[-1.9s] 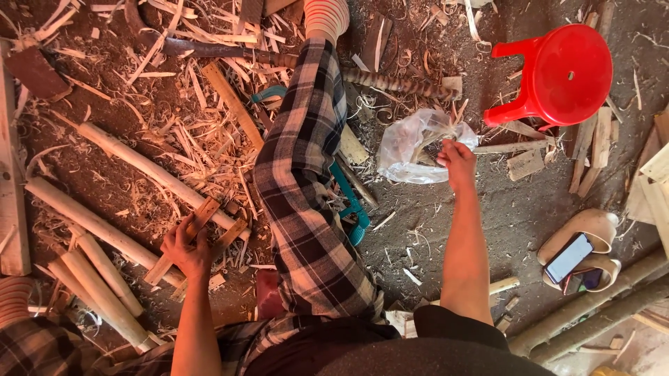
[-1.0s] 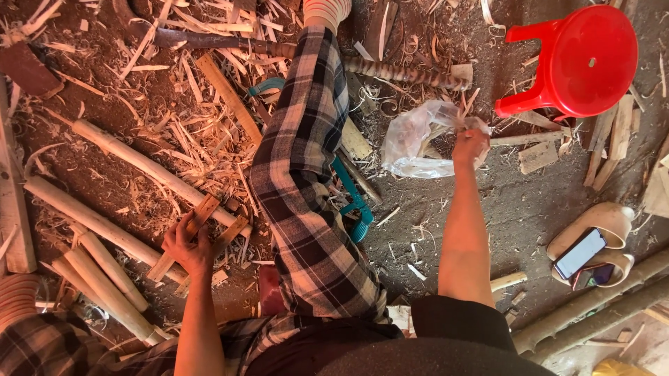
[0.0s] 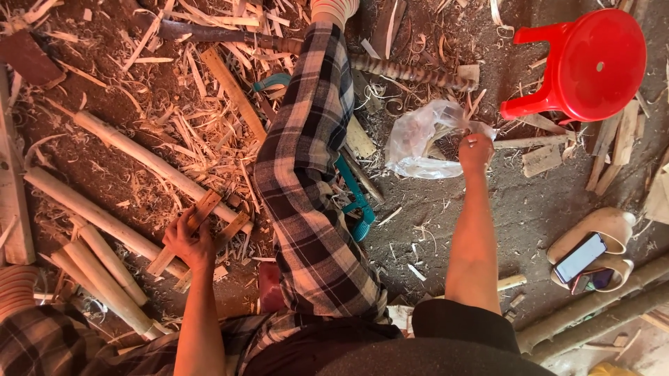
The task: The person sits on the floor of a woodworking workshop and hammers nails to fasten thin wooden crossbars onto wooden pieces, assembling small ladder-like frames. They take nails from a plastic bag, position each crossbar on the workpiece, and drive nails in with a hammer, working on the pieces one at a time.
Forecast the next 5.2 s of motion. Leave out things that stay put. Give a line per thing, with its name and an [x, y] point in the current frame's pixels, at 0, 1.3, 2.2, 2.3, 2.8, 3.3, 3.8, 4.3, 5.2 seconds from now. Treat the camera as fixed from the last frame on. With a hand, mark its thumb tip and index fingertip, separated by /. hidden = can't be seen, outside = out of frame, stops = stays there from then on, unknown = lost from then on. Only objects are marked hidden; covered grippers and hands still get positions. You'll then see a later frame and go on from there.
claw hammer with dark handle: hidden hidden hidden hidden hidden hidden hidden [216, 218] [302, 178]
thin reddish wooden crossbar: [185, 232] [187, 232] [187, 233] [186, 233] [188, 232] [189, 232] [187, 234] [110, 273] [194, 250]
left hand: [208, 220]/[192, 209] [211, 221]/[193, 209] [209, 221]/[192, 210] [208, 221]/[191, 210] [210, 220]/[194, 210] [211, 220]/[195, 210] [207, 219]/[188, 212] [228, 265]/[219, 251] [174, 280]/[172, 280]
right hand: [465, 140]/[466, 140] [462, 130]/[467, 131] [456, 138]/[458, 135] [455, 137]/[457, 136] [465, 141]/[467, 140] [463, 142]/[466, 136] [466, 142]/[470, 136] [272, 245]/[274, 243] [289, 182]/[299, 169]

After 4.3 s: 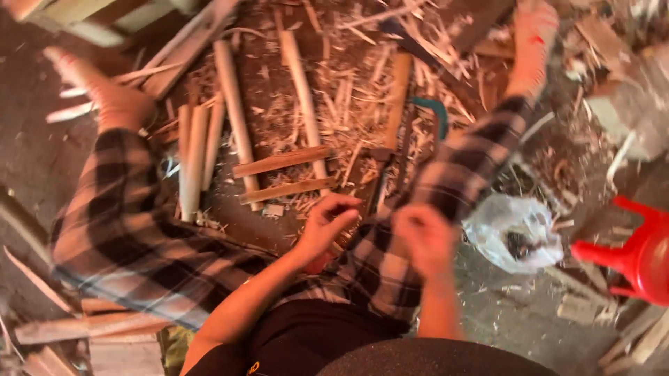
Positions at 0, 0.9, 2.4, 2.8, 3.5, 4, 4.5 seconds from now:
claw hammer with dark handle: [377, 178] [395, 201] [382, 191] [373, 190] [368, 192] [327, 199] [285, 219]
thin reddish wooden crossbar: [282, 161] [292, 192] stops
left hand: [358, 215]/[357, 201] [257, 203]/[256, 202] [258, 198]/[256, 198] stops
right hand: [401, 223]/[403, 223] [385, 196]/[401, 193] [367, 187]/[375, 185] [359, 188]/[366, 188] [352, 189]/[360, 188] [309, 202]/[315, 197] [261, 222]/[267, 211]

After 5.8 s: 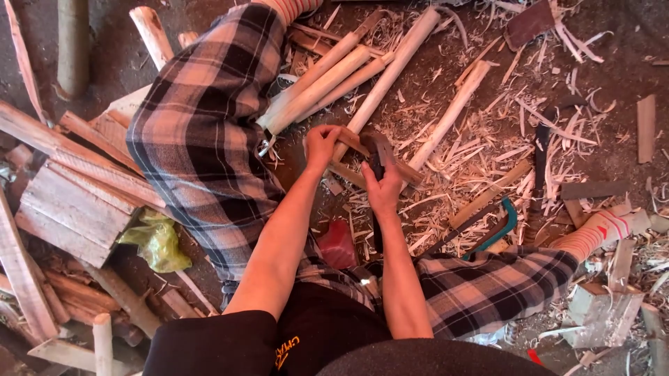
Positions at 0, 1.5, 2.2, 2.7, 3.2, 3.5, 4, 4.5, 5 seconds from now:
claw hammer with dark handle: [377, 169] [424, 188] [459, 212] [459, 212] [459, 212] [459, 212] [459, 212] [464, 222] [444, 216]
thin reddish wooden crossbar: [374, 155] [377, 149] [377, 151] [379, 157] [380, 157] [376, 157] [388, 163] [380, 166] [385, 163]
left hand: [338, 130]/[337, 129] [338, 122]/[340, 125] [342, 127]/[339, 128] [343, 132]/[339, 131] [343, 133]/[340, 133] [339, 134]/[337, 132] [377, 162]/[377, 150] [388, 197]/[398, 174] [393, 202]/[406, 173]
right hand: [365, 162]/[378, 145] [416, 174]/[433, 169] [393, 181]/[401, 182] [393, 186]/[398, 187] [393, 183]/[399, 184] [405, 189]/[409, 191] [436, 223]/[448, 228] [434, 227]/[435, 229] [419, 222]/[420, 230]

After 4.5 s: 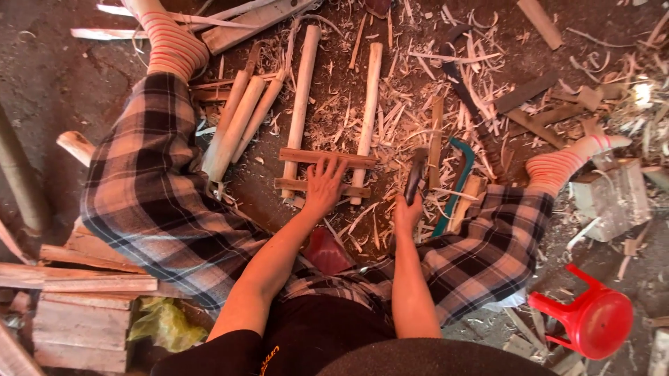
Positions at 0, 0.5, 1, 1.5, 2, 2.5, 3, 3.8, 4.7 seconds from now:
claw hammer with dark handle: [414, 183] [388, 185] [390, 188] [382, 183] [320, 166] [307, 153] [351, 174] [382, 196] [346, 195]
thin reddish wooden crossbar: [327, 159] [330, 155] [327, 158] [326, 158] [328, 150] [327, 146] [325, 150] [326, 149] [335, 140]
left hand: [346, 184]/[346, 160] [352, 188]/[352, 157] [348, 179]/[349, 159] [349, 188]/[348, 157] [339, 191]/[327, 159] [328, 187]/[321, 162] [336, 189]/[328, 153] [338, 175]/[337, 151] [299, 147]/[294, 134]
right hand: [402, 196]/[404, 198] [383, 197]/[388, 204] [387, 199]/[390, 202] [385, 197]/[388, 197] [339, 178]/[343, 178] [321, 164]/[325, 161] [358, 185]/[364, 183] [386, 203]/[390, 201] [351, 200]/[356, 189]

